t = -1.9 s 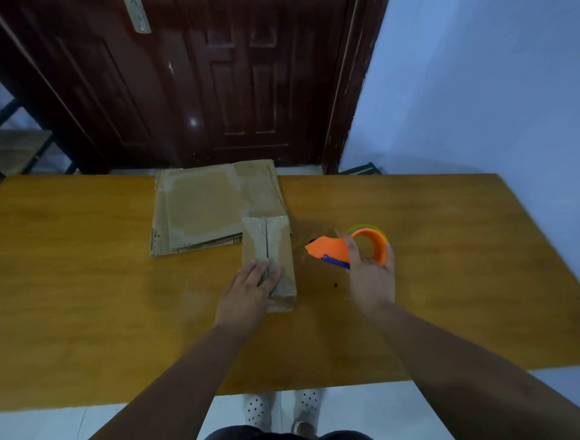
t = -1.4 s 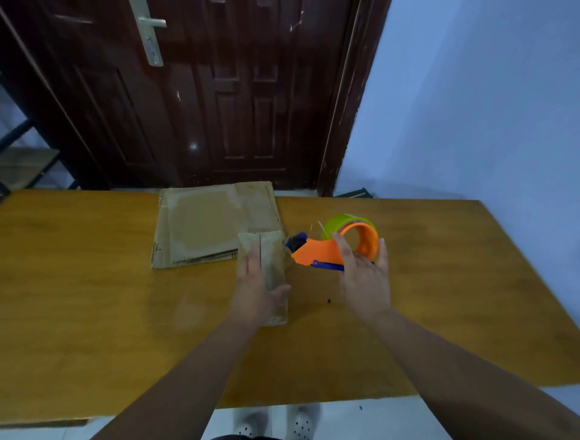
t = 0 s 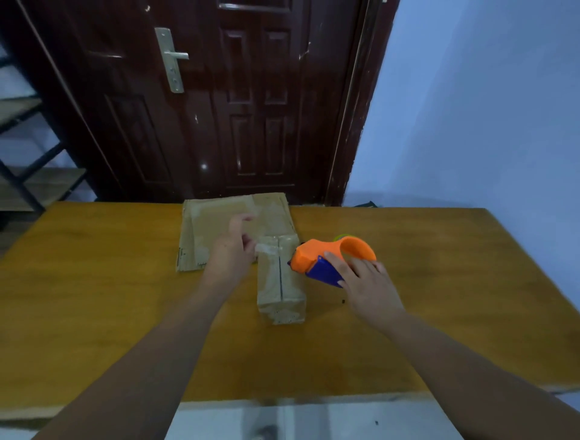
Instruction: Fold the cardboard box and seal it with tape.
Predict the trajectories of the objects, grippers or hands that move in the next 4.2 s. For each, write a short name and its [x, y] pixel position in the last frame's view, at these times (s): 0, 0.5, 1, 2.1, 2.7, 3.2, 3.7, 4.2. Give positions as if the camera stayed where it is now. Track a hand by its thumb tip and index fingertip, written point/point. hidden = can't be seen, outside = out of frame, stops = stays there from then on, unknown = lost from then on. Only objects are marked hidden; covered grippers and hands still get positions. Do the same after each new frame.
orange and blue tape dispenser: [332, 259] [334, 291] [320, 292] [323, 287] [326, 293] [326, 295] [332, 293] [335, 291]
left hand: [251, 238]/[250, 214] [253, 272]/[246, 239] [240, 290]/[236, 278] [252, 295]/[245, 284] [255, 295]/[243, 283] [292, 316]/[289, 287] [287, 315]/[292, 285] [284, 317]/[292, 285]
right hand: [341, 282]/[329, 249] [344, 318]/[332, 267] [331, 301]/[326, 266] [346, 294]/[328, 264] [349, 300]/[332, 268] [351, 303]/[333, 271] [353, 297]/[340, 271] [361, 295]/[346, 271]

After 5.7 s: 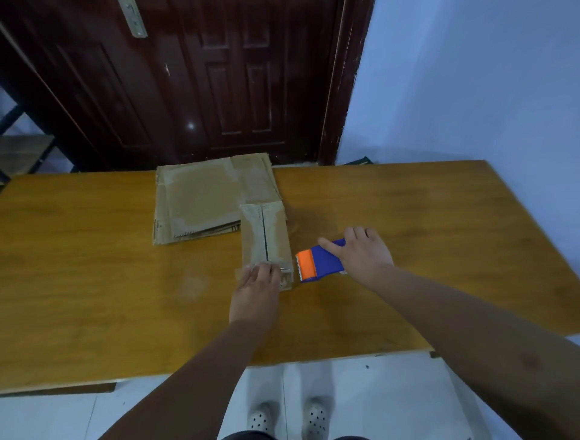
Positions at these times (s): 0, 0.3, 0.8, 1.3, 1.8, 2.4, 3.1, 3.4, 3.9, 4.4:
orange and blue tape dispenser: [322, 260] [315, 262] [323, 283] [349, 266] [339, 253] [316, 215] [323, 222] [332, 215] [333, 229] [328, 214]
left hand: [269, 288]/[276, 260] [282, 283]/[299, 250] [277, 306]/[264, 299] [324, 302]/[330, 320] [320, 266]/[335, 286] [280, 219]/[271, 208] [264, 197]/[248, 173] [252, 224]/[236, 214] [264, 192]/[249, 161] [307, 203]/[305, 184]
right hand: [343, 257]/[320, 231] [336, 253]/[314, 230] [335, 269]/[324, 257] [357, 257]/[345, 252] [358, 243]/[330, 220] [334, 231]/[327, 188] [334, 236]/[344, 209] [341, 234]/[347, 210] [347, 244]/[355, 214] [322, 211]/[340, 204]

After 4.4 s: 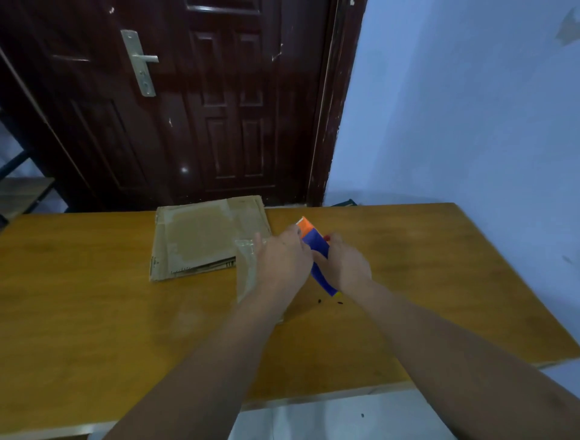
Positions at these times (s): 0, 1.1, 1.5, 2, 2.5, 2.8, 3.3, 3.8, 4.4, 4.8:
orange and blue tape dispenser: [315, 248] [302, 233] [322, 276] [323, 296] [318, 302] [316, 298] [321, 298] stops
left hand: [298, 237]/[295, 222] [300, 257]/[307, 237] [264, 297]/[264, 278] [257, 317]/[261, 288] [261, 308]/[263, 288] [261, 310]/[264, 288] [259, 313]/[262, 288] [251, 310]/[246, 289] [238, 306]/[237, 297] [237, 318]/[230, 297]
right hand: [310, 246]/[326, 239] [311, 229]/[306, 232] [323, 278]/[330, 264] [312, 303]/[322, 296] [317, 321]/[308, 296] [306, 306]/[305, 283] [283, 297]/[277, 287] [282, 298]/[277, 309] [281, 293]/[282, 273] [278, 297]/[275, 278]

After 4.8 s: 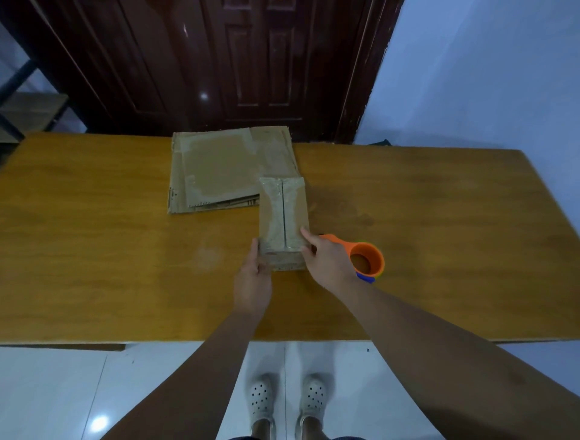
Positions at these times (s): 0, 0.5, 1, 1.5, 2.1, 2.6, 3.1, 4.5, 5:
small narrow cardboard box: [284, 222] [285, 223] [286, 223] [287, 221] [285, 220] [283, 221] [283, 219] [295, 207] [274, 201]
left hand: [258, 261]/[251, 238] [250, 255]/[251, 249] [258, 251]/[255, 239] [265, 251]/[263, 224] [275, 272]/[262, 239] [272, 267]/[265, 240] [270, 280]/[264, 244] [299, 213]/[276, 176] [339, 255]/[310, 171]
right hand: [304, 244]/[302, 223] [318, 249]/[301, 224] [311, 250]/[302, 222] [305, 249]/[301, 220] [293, 259]/[300, 224] [297, 252]/[298, 222] [295, 253]/[299, 224] [299, 206]/[334, 187] [313, 188]/[333, 197]

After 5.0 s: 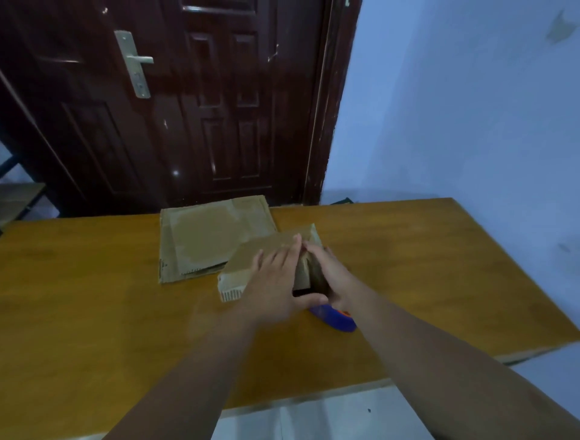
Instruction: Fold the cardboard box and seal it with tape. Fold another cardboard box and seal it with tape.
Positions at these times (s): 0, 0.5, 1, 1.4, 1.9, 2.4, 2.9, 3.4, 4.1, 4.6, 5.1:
small narrow cardboard box: [267, 257] [332, 248] [370, 226] [370, 221] [368, 213] [373, 206] stops
larger plain cardboard box: [216, 232] [216, 232] [216, 232] [216, 232] [216, 232] [216, 232] [216, 232] [216, 232] [221, 234] [226, 238] [237, 250]
left hand: [328, 294]/[295, 229] [319, 239]/[277, 214] [348, 206]/[340, 213] [353, 207]/[348, 213] [357, 204]/[356, 196] [359, 182]/[357, 187] [307, 211]/[311, 209] [215, 246]/[217, 242] [185, 253]/[169, 254] [189, 257]/[185, 256] [189, 270]/[176, 245]
right hand: [298, 243]/[314, 250] [371, 223]/[344, 251] [411, 203]/[392, 222] [404, 214]/[400, 213] [394, 199]/[392, 191] [399, 181]/[395, 184] [335, 206]/[327, 204] [247, 251]/[250, 259] [259, 247]/[257, 233] [263, 242]/[276, 235] [291, 208]/[282, 225]

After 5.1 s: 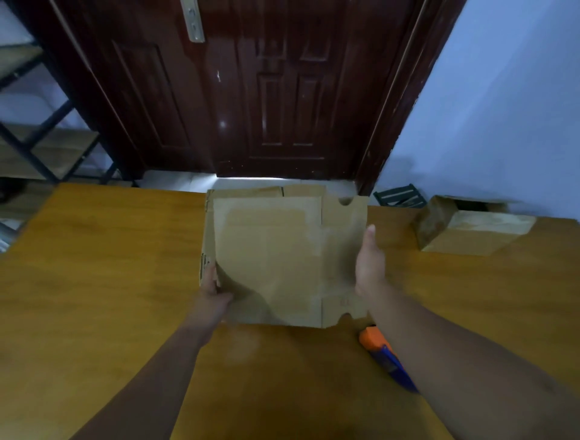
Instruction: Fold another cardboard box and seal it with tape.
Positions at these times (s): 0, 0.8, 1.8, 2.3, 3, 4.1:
larger plain cardboard box: [290, 260] [284, 306] [290, 309] [292, 303] [295, 303] [303, 285]
left hand: [235, 287]/[222, 252] [231, 281]/[234, 253] [246, 326]/[214, 261] [259, 296]/[230, 246] [240, 275]/[228, 257] [243, 298]/[233, 260]
right hand: [369, 225]/[353, 244] [333, 259]/[317, 265] [318, 278]/[322, 260] [359, 245]/[333, 262] [331, 269]/[334, 278] [342, 287]/[332, 285]

